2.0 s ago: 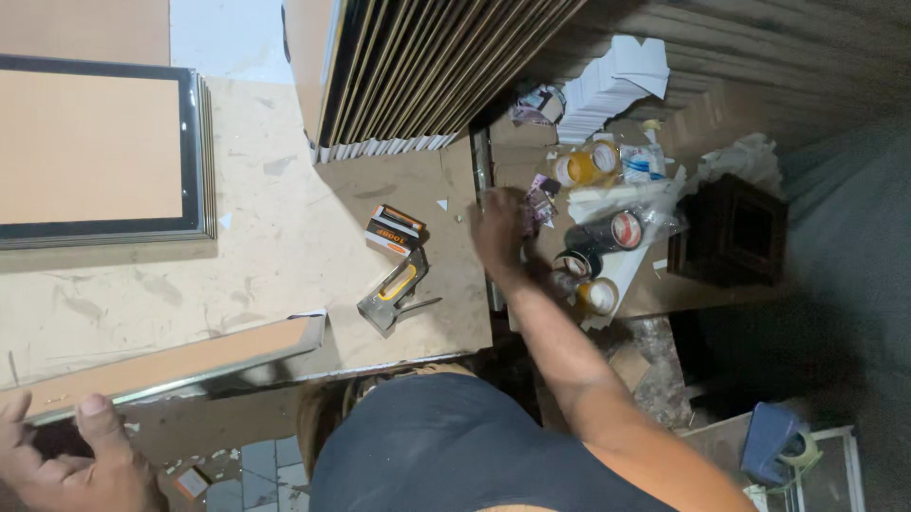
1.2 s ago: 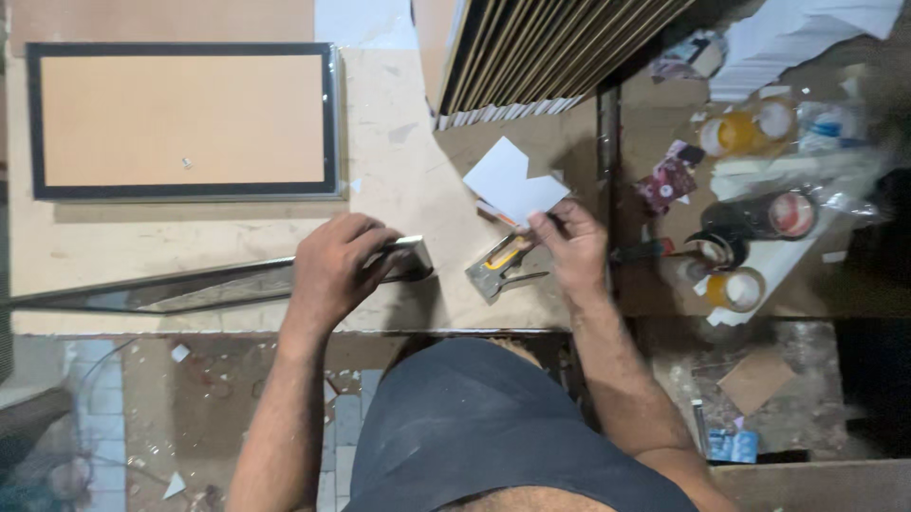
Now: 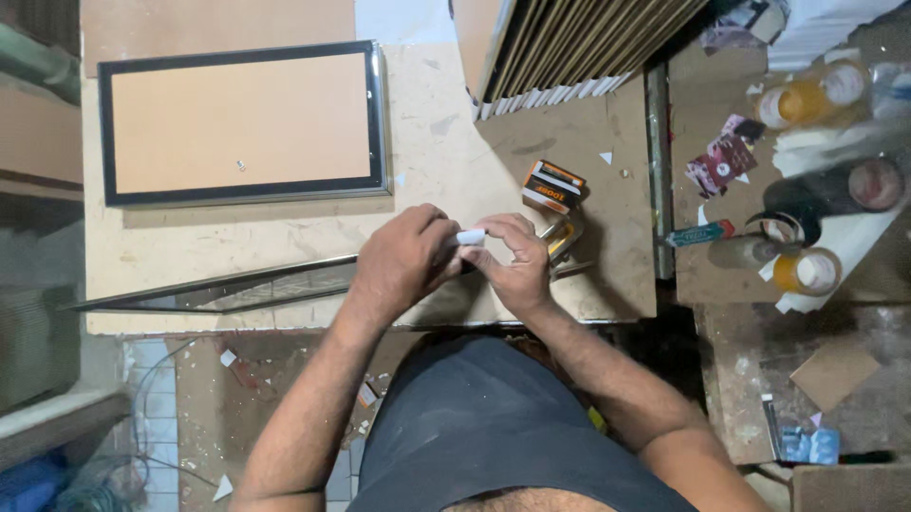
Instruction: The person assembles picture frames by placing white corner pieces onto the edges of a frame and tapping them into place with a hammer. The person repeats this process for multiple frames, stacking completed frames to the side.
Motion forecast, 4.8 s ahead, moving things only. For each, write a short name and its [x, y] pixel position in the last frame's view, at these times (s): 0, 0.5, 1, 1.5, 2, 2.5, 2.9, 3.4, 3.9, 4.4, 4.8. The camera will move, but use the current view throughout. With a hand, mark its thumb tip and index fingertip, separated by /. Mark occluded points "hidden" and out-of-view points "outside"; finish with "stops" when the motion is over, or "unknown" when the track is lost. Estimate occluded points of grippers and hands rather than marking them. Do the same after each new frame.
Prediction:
black picture frame with tan backing: [285, 282] [280, 340] [326, 332] [321, 328] [317, 327] [320, 329] [322, 330] [318, 399] outside [113, 502] [110, 470]
metal staple gun with yellow grip: [558, 242] [558, 242] [558, 242] [566, 258] [540, 295] [516, 310] [540, 265] [551, 262] stops
white paper corner piece: [470, 238] [193, 362] [302, 339] [250, 357] [306, 305] [309, 316] [150, 413] stops
left hand: [463, 256]/[450, 233] [343, 352]/[369, 316] [462, 333]/[459, 277] [475, 310]/[474, 279] [481, 309]/[482, 279] [482, 313]/[483, 283] [324, 316]/[278, 305] [209, 511]/[172, 496] [361, 451]/[298, 457] [313, 344]/[228, 348] [296, 335]/[210, 335]
right hand: [466, 246]/[476, 230] [479, 315]/[468, 305] [486, 309]/[464, 296] [534, 296]/[533, 250] [516, 309]/[535, 301] [488, 315]/[513, 311] [497, 295]/[510, 264] [465, 331]/[446, 313] [520, 209]/[524, 166] [696, 156]/[713, 136] [700, 152]/[707, 137]

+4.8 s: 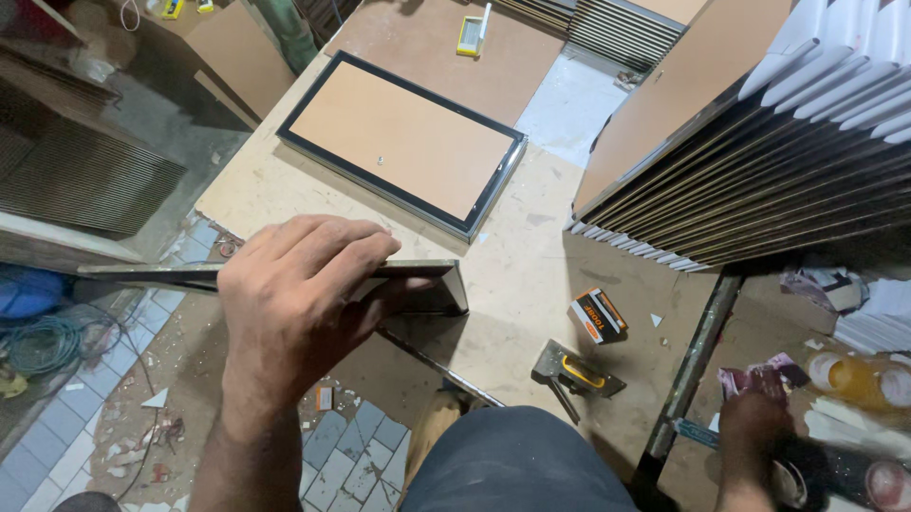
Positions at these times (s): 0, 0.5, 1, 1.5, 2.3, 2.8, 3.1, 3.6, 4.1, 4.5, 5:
black picture frame with tan backing: [292, 282] [305, 286] [311, 299] [319, 319] [354, 367] [358, 312] [363, 319] [370, 330] [376, 328] [359, 314] [414, 324]
metal staple gun with yellow grip: [576, 374] [576, 374] [576, 374] [576, 374] [576, 374] [576, 374] [576, 374] [526, 380] [526, 387] [575, 369] [575, 369]
white paper corner piece: hidden [636, 273] [440, 255] [432, 293] [433, 415] [466, 369] [467, 362] [465, 365] [466, 374] [481, 367] hidden
left hand: [417, 280]/[384, 248] [412, 285]/[416, 236] [422, 269]/[397, 220] [416, 312]/[405, 276] [369, 472]/[401, 413] [470, 399]/[483, 350] [499, 376]/[494, 346] [500, 382]/[495, 354] [490, 383]/[480, 349] [346, 356]/[305, 336] [379, 304]/[376, 304]
right hand: [738, 368]/[750, 360] [662, 317]/[676, 309] [476, 273]/[498, 260] [446, 306]/[469, 291] [484, 418]/[470, 408] [490, 378]/[470, 361] [511, 385]/[499, 359] [518, 389]/[539, 383] [503, 392]/[529, 383] [496, 397]/[488, 366] [701, 347]/[733, 344]

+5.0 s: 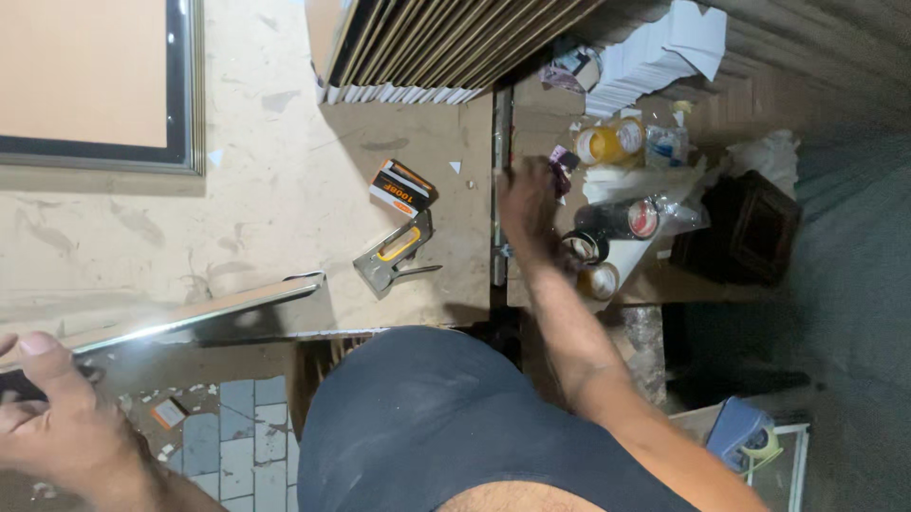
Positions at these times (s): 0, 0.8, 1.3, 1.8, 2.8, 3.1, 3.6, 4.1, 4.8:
black picture frame with tan backing: [142, 334] [44, 310] outside outside outside [52, 370] [89, 335] [85, 340] [75, 350]
metal staple gun with yellow grip: [394, 255] [394, 255] [394, 255] [394, 255] [394, 255] [394, 255] [394, 255] [390, 297] [360, 308]
white paper corner piece: hidden hidden [357, 220] [289, 229] [282, 299] [301, 327] [313, 297] [309, 293] [307, 301]
left hand: [44, 350]/[44, 348] [276, 253]/[270, 230] [281, 253]/[263, 215] [260, 244]/[245, 205] [144, 350]/[145, 291] [158, 395]/[175, 350] [314, 331]/[312, 274] [323, 308]/[318, 280] [311, 325]/[305, 283]
right hand: [490, 173]/[514, 158] [555, 183]/[558, 182] [383, 240]/[390, 227] [313, 242]/[328, 240] [287, 309]/[292, 294] [318, 329]/[301, 319] [334, 304]/[311, 293] [385, 312]/[395, 292] [335, 316]/[364, 308]

